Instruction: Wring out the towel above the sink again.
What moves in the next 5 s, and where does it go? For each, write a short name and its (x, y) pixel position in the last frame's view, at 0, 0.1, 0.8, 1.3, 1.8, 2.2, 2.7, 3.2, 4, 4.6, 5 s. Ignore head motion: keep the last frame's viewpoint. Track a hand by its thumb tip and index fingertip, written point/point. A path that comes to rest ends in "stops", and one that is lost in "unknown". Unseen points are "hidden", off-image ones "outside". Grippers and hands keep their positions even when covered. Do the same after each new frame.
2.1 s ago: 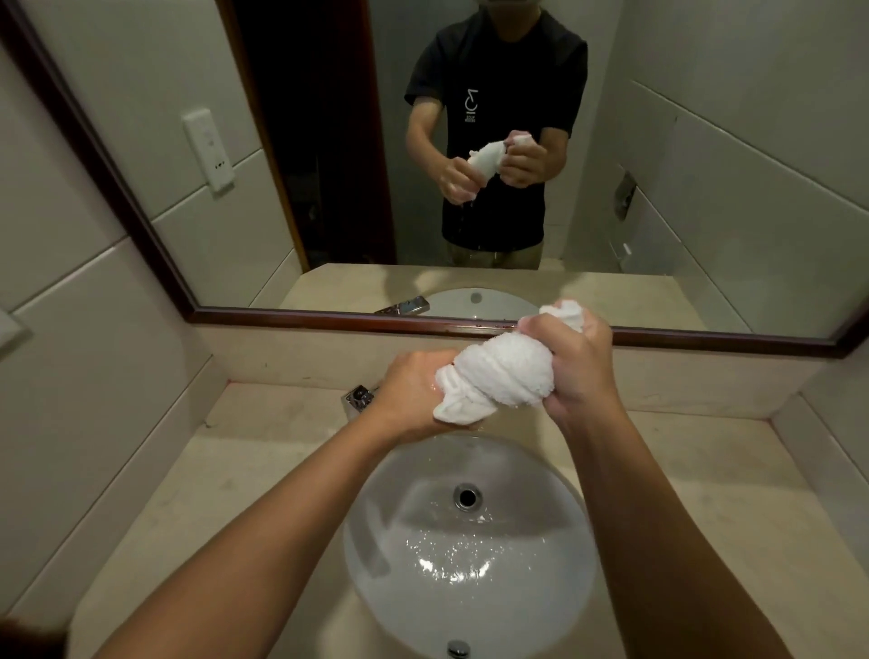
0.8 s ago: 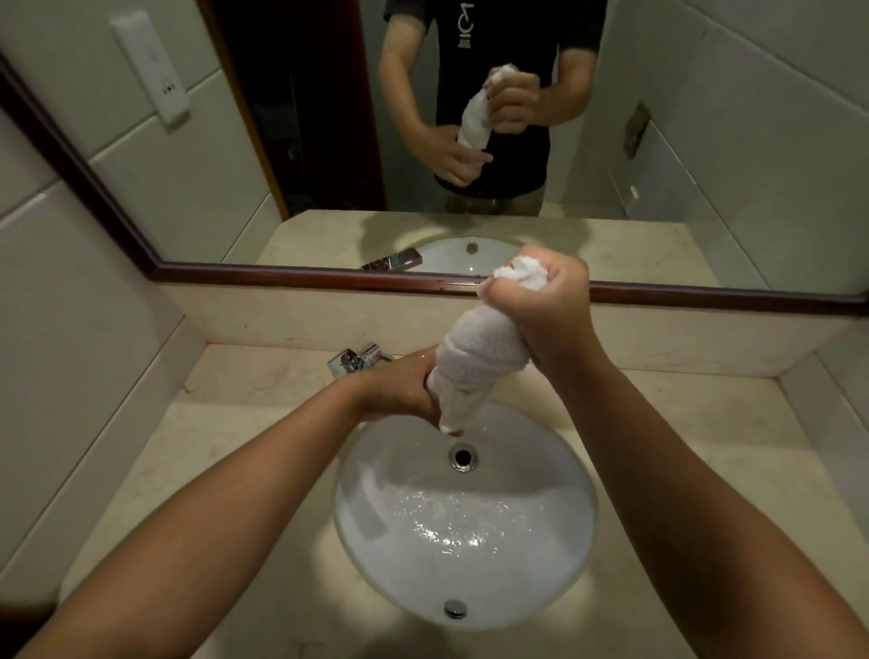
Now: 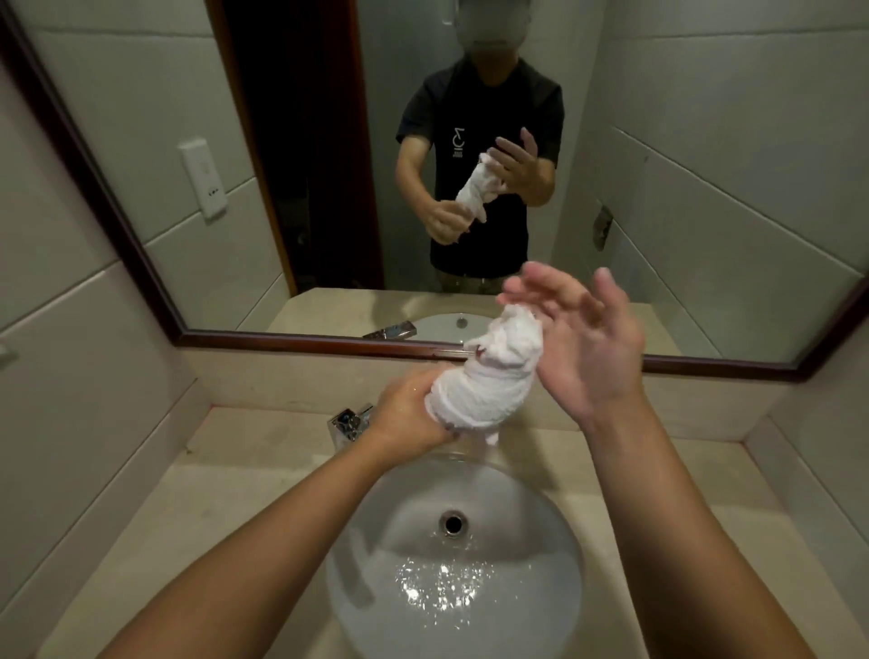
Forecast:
white towel: (485, 386) (484, 370) (495, 416) (500, 408) (492, 356) (462, 349) (457, 369) (460, 385) (450, 420) (439, 365) (446, 388)
left hand: (469, 427)/(471, 379) (430, 385)/(436, 346) (440, 372)/(475, 359) (432, 408)/(472, 340) (461, 425)/(472, 396) (449, 424)/(452, 405) (445, 436)/(461, 383) (413, 357)/(412, 339) (410, 420)/(420, 386) (446, 412)/(431, 379) (438, 443)/(450, 355)
right hand: (582, 265)/(518, 276) (601, 309)/(548, 313) (525, 403)/(511, 402) (531, 364)/(544, 384) (498, 279)/(519, 306) (452, 276)/(472, 295) (451, 299)/(461, 319) (525, 331)/(475, 378) (475, 449)/(482, 406) (491, 358)/(470, 326) (482, 357)/(462, 338)

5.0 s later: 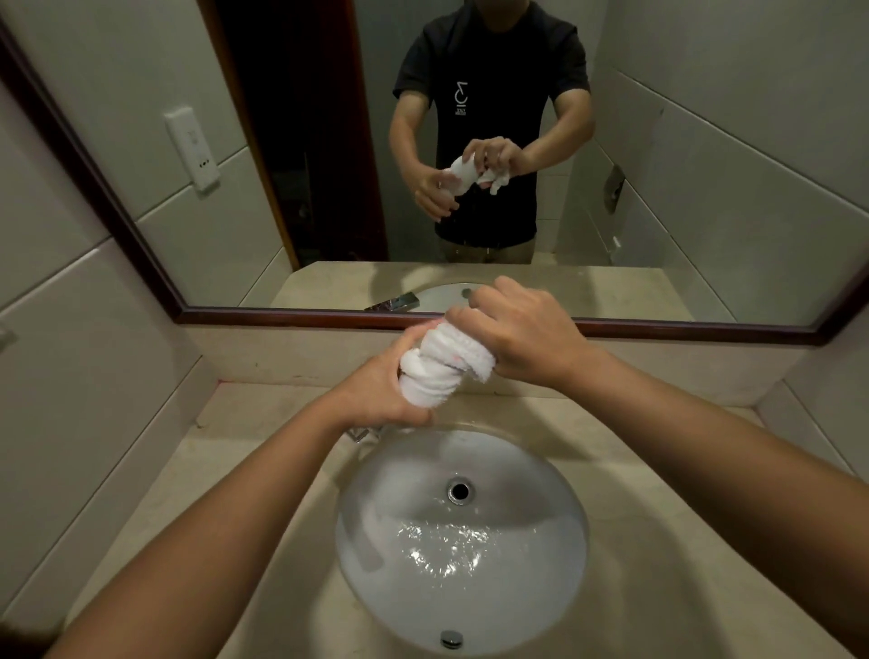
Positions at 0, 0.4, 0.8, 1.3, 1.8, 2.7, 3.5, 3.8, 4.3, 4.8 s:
white towel: (444, 361) (437, 393) (465, 389) (461, 428) (494, 380) (479, 375) (491, 370) (474, 351) (446, 328) (481, 330)
left hand: (437, 417)/(447, 328) (450, 400)/(460, 406) (428, 409)/(418, 360) (437, 443)/(434, 387) (483, 423)/(475, 399) (467, 439)/(476, 373) (469, 404)/(468, 355) (460, 421)/(461, 390) (465, 426)/(492, 392) (450, 428)/(479, 402)
right hand: (481, 328)/(460, 309) (478, 335)/(455, 315) (513, 315)/(491, 354) (475, 393)/(483, 385) (497, 334)/(504, 327) (485, 332)/(482, 303) (497, 334)/(511, 317) (459, 313)/(469, 292) (412, 274)/(430, 260) (473, 271)/(469, 257)

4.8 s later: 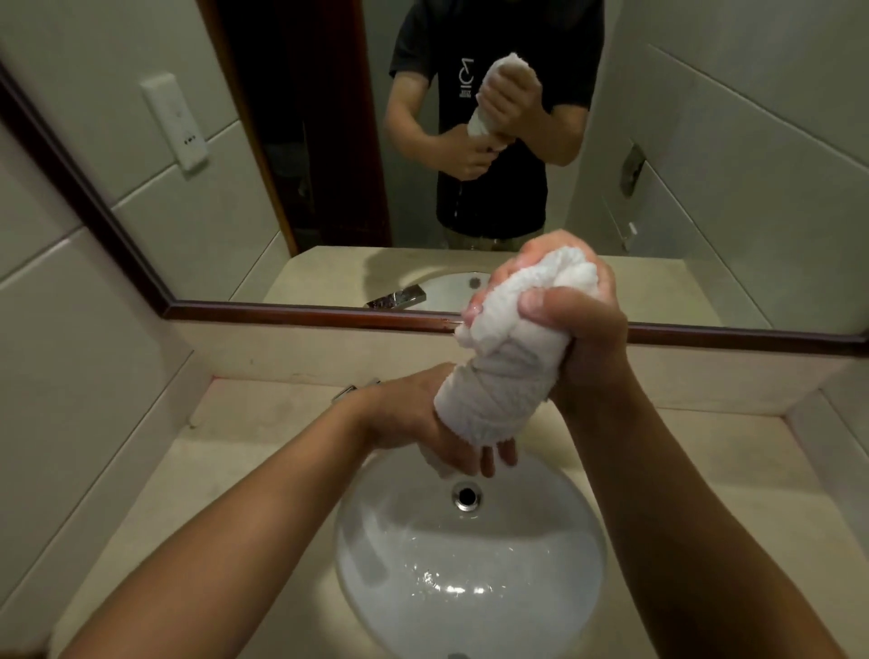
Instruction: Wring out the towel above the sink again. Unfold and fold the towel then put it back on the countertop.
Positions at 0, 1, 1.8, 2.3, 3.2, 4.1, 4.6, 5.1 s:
white towel: (512, 360) (507, 382) (484, 375) (499, 390) (455, 401) (474, 393) (513, 451) (506, 406)
left hand: (470, 472)/(504, 438) (491, 462)/(480, 415) (524, 436)/(538, 408) (493, 468)/(511, 405) (490, 447)/(487, 395) (414, 329)/(431, 327) (465, 360)/(471, 371) (483, 399)/(502, 415)
right hand: (508, 293)/(501, 273) (532, 336)/(553, 324) (472, 278)/(477, 277) (507, 323)/(512, 314) (453, 405)/(447, 397) (559, 389)/(545, 400) (610, 296)/(540, 290) (571, 260)/(539, 241)

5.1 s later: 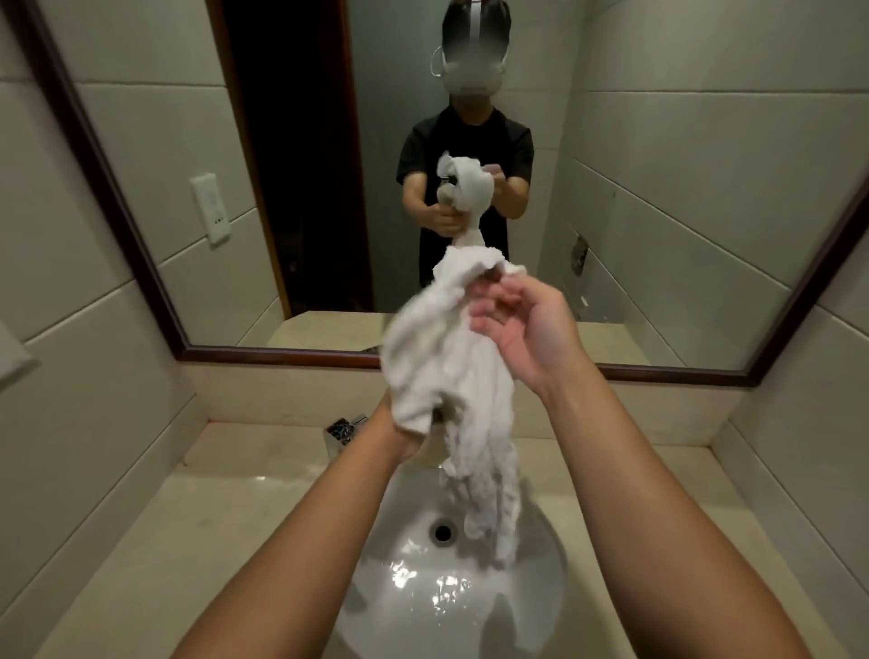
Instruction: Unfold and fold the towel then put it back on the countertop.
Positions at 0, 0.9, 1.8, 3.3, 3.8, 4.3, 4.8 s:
white towel: (462, 380) (468, 415) (423, 448) (437, 430) (417, 392) (416, 370) (424, 339)
left hand: (448, 385)/(460, 388) (416, 378)/(401, 323) (410, 362)/(375, 308) (310, 262)/(323, 245) (222, 269)/(236, 257) (163, 242)/(187, 212) (183, 227)/(199, 233)
right hand: (494, 283)/(477, 275) (560, 309)/(506, 314) (480, 410)/(448, 413) (520, 373)/(516, 367) (565, 305)/(565, 289) (613, 190)/(617, 183) (652, 181)/(661, 172)

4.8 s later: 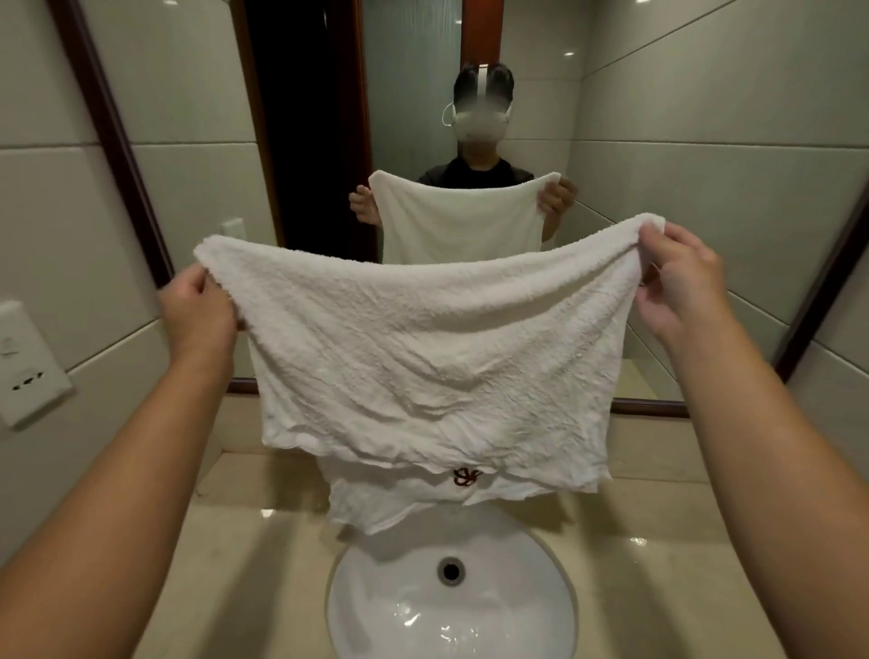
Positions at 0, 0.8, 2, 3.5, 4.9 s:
white towel: (434, 370) (466, 362) (501, 391) (474, 403) (393, 402)
left hand: (226, 271)/(239, 276) (262, 258)/(275, 278) (297, 301)/(302, 303) (315, 247)/(311, 238) (359, 266)/(376, 262)
right hand: (636, 230)/(643, 222) (674, 226)/(676, 226) (673, 270)/(685, 266) (664, 330)/(711, 336) (436, 400)/(434, 376)

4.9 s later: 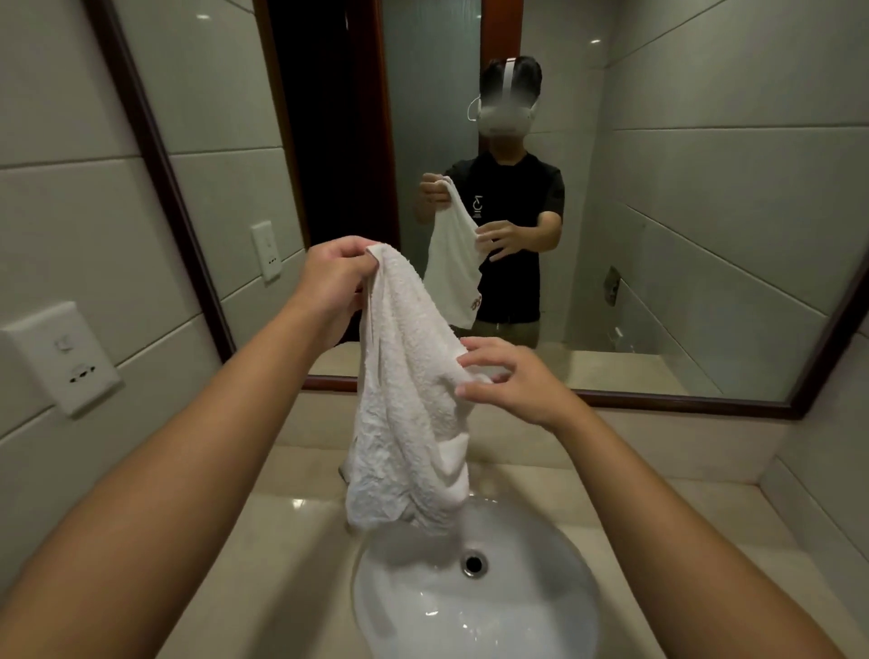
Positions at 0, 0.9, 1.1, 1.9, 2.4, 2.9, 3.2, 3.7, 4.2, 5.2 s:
white towel: (410, 394) (270, 405) (261, 405) (245, 549) (258, 615) (264, 607) (271, 616) (271, 600) (256, 510) (280, 475)
left hand: (376, 263)/(392, 259) (152, 328)/(158, 320) (158, 324)/(144, 304) (160, 613)/(170, 598) (163, 640)/(172, 630) (171, 620)/(168, 620) (283, 649)/outside (282, 613)/(236, 627) (220, 506)/(222, 495) (255, 468)/(247, 457)
right hand: (452, 392)/(450, 369) (330, 303)/(330, 297) (323, 306)/(320, 300) (330, 564)/(322, 554) (320, 577)/(316, 569) (309, 558)/(324, 527) (305, 565)/(329, 547) (313, 585)/(324, 586) (285, 486)/(286, 487) (295, 461)/(318, 473)

